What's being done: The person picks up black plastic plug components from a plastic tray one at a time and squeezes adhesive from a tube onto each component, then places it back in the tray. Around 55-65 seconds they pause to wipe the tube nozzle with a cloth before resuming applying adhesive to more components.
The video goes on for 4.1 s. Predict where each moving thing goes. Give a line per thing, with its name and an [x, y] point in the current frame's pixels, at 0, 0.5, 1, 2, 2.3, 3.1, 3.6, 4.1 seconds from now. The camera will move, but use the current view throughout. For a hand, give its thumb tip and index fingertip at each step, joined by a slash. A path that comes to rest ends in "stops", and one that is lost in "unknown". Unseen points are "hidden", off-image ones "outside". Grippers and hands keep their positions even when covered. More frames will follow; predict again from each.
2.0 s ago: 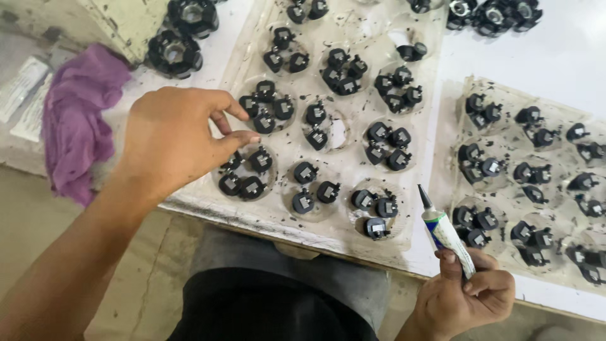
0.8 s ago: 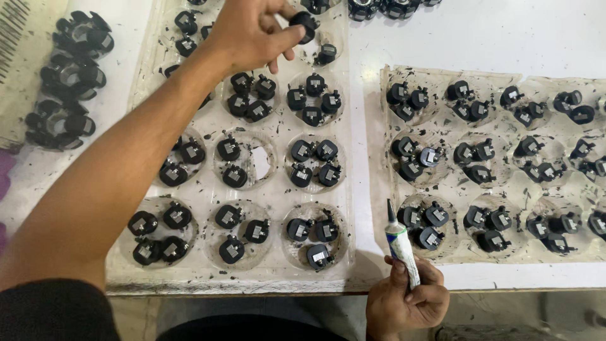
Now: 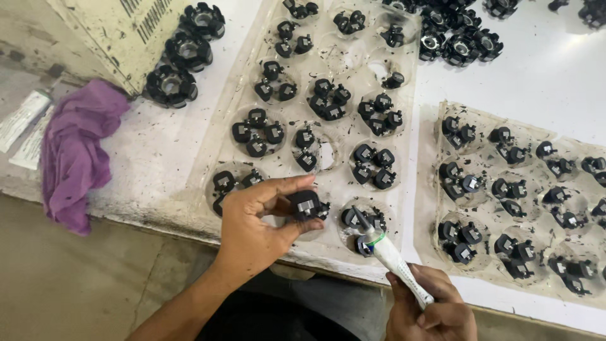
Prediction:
white and blue adhesive tube: [393, 260] [369, 259] [361, 257] [362, 250] [366, 252] [361, 247] [418, 178] [302, 68]
black plastic plug component: [306, 205] [302, 205] [300, 207] [297, 205] [308, 215] [299, 213] [242, 82] [228, 73]
left hand: [316, 222]/[310, 180] [304, 221]/[311, 185] [306, 228]/[312, 188] [313, 228]/[313, 191] [310, 231]/[318, 206] [298, 222]/[314, 206] [263, 100]/[255, 71] [252, 99]/[236, 71]
right hand: [397, 273]/[427, 304] [384, 276]/[410, 306] [385, 275]/[406, 314] [377, 269]/[402, 302] [384, 271]/[407, 303] [378, 257]/[401, 295] [409, 194]/[401, 169] [288, 91]/[307, 80]

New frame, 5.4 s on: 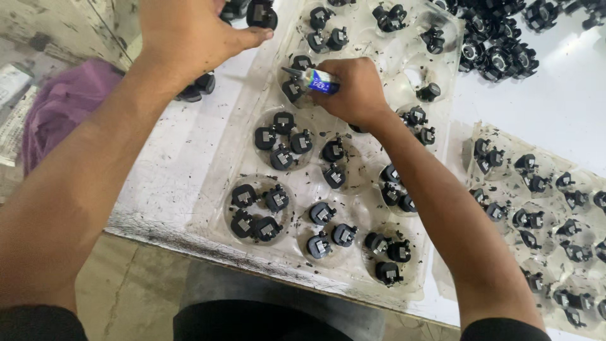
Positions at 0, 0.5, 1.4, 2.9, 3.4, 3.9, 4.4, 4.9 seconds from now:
white and blue adhesive tube: [319, 81] [306, 86] [448, 109] [496, 252] [445, 293] [464, 284] [441, 285] [405, 281]
black plastic plug component: hidden [241, 36] hidden hidden [293, 84] stops
black plastic plug component: [429, 92] [429, 92] [429, 92] [429, 92] [442, 83] [457, 73] [371, 199] [358, 228]
right hand: [313, 96]/[320, 79] [302, 100]/[298, 79] [418, 111]/[427, 103] [485, 264]/[490, 234] [441, 304]/[455, 294] [459, 298]/[474, 307] [445, 292]/[468, 321] [420, 300]/[437, 328]

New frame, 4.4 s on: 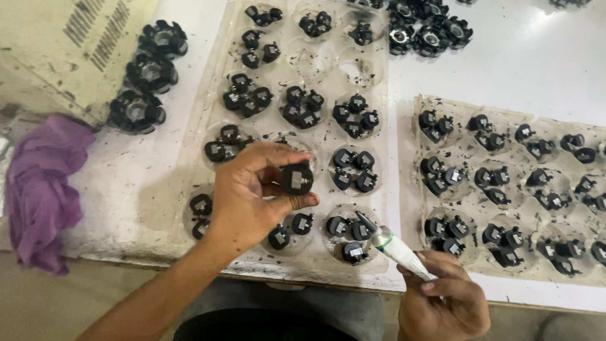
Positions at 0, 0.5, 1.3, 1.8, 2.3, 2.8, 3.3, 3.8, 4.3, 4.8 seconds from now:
white and blue adhesive tube: [400, 252] [359, 254] [350, 257] [348, 257] [354, 258] [354, 259] [440, 234] [452, 234] [449, 234] [473, 243]
black plastic plug component: [297, 179] [293, 209] [291, 214] [294, 212] [307, 230] [303, 232] [257, 90] [252, 78] [248, 65] [243, 54]
left hand: [314, 196]/[310, 154] [292, 224]/[292, 189] [292, 235]/[295, 193] [304, 233]/[300, 195] [303, 243]/[311, 218] [295, 239]/[308, 221] [264, 109]/[256, 82] [239, 55]/[230, 38] [238, 65]/[228, 38] [228, 51]/[211, 30]
right hand: [406, 259]/[429, 281] [378, 270]/[392, 291] [377, 271]/[385, 294] [375, 273]/[384, 295] [378, 276]/[391, 298] [377, 272]/[391, 299] [443, 253]/[459, 277] [452, 248]/[464, 267] [452, 245]/[464, 260] [452, 249]/[468, 227]

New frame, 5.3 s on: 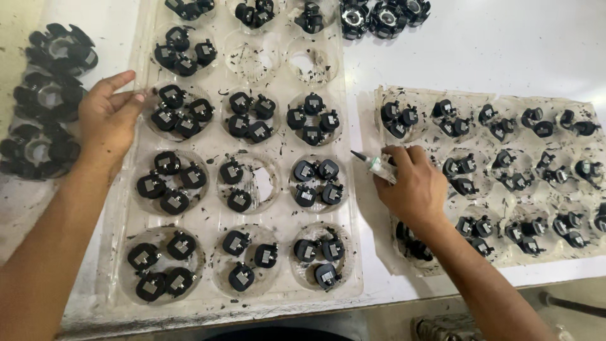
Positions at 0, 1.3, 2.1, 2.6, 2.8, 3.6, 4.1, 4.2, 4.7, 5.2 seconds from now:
white and blue adhesive tube: [381, 168] [426, 186] [356, 175] [352, 175] [354, 173] [363, 165] [361, 172] [363, 175] [383, 191] [352, 238]
black plastic plug component: [174, 3] [174, 3] [174, 3] [174, 3] [174, 3] [174, 3] [174, 3] [174, 3] outside outside
clear plastic tray: [251, 117] [250, 131] [252, 132] [249, 131] [250, 133] [259, 139] [261, 139] [261, 139] [251, 116] [251, 116]
clear plastic tray: [508, 172] [489, 158] stops
left hand: [142, 97]/[133, 74] [150, 142]/[141, 127] [153, 138]/[153, 131] [146, 139]/[149, 132] [148, 143]/[150, 136] [172, 150]/[169, 143] [174, 153]/[172, 148] [174, 154]/[172, 150] [195, 33]/[202, 15] outside
right hand: [377, 171]/[388, 152] [418, 183]/[425, 175] [340, 179]/[339, 181] [336, 179]/[334, 182] [339, 178]/[337, 181] [354, 174]/[356, 174] [352, 177]/[359, 177] [355, 179]/[364, 182] [372, 199]/[372, 174] [349, 250]/[368, 238]

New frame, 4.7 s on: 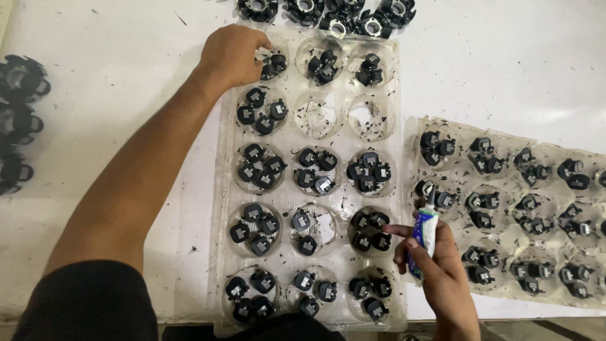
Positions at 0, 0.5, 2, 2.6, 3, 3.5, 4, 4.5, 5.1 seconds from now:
white and blue adhesive tube: [423, 237] [390, 276] [307, 304] [308, 300] [322, 307] [318, 302] [310, 299] [381, 305] [366, 287]
black plastic plug component: [252, 50] [255, 36] [232, 287] [230, 279] [240, 289] [243, 296] [236, 295] [246, 168] hidden
left hand: [257, 66]/[265, 49] [267, 47]/[256, 14] [254, 273]/[256, 246] [257, 267]/[257, 237] [261, 277]/[270, 242] [254, 280]/[279, 254] [248, 272]/[274, 257] [255, 170]/[253, 139] unknown
right hand: [413, 243]/[414, 218] [387, 286]/[405, 278] [328, 335]/outside [328, 330]/outside [332, 320]/outside [332, 326]/outside [332, 323]/outside [378, 311]/outside [374, 303]/[383, 334]

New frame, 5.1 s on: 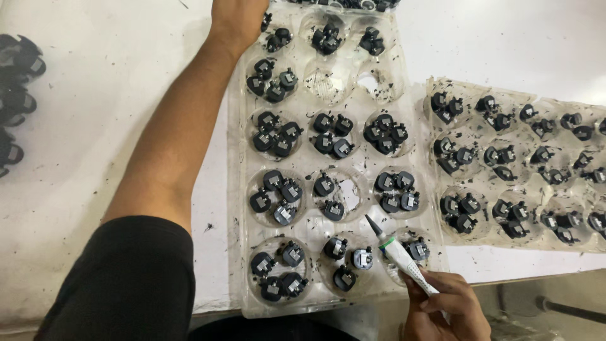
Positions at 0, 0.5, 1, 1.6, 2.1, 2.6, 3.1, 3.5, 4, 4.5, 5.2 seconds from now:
white and blue adhesive tube: [400, 258] [411, 262] [413, 262] [379, 257] [370, 268] [362, 269] [361, 270] [385, 269] [366, 268] [364, 267] [387, 261]
black plastic plug component: [273, 44] hidden hidden [298, 195] [305, 216] [304, 219] [300, 216] [313, 233] [314, 237] [307, 237] [269, 53]
right hand: [411, 274]/[429, 302] [419, 284]/[439, 303] [415, 279]/[438, 297] [387, 273]/[421, 304] [385, 281]/[410, 324] [386, 291]/[406, 328] [385, 286]/[403, 326] [390, 287]/[423, 320] [384, 281]/[405, 327] [383, 278]/[405, 326] [392, 274]/[422, 311]

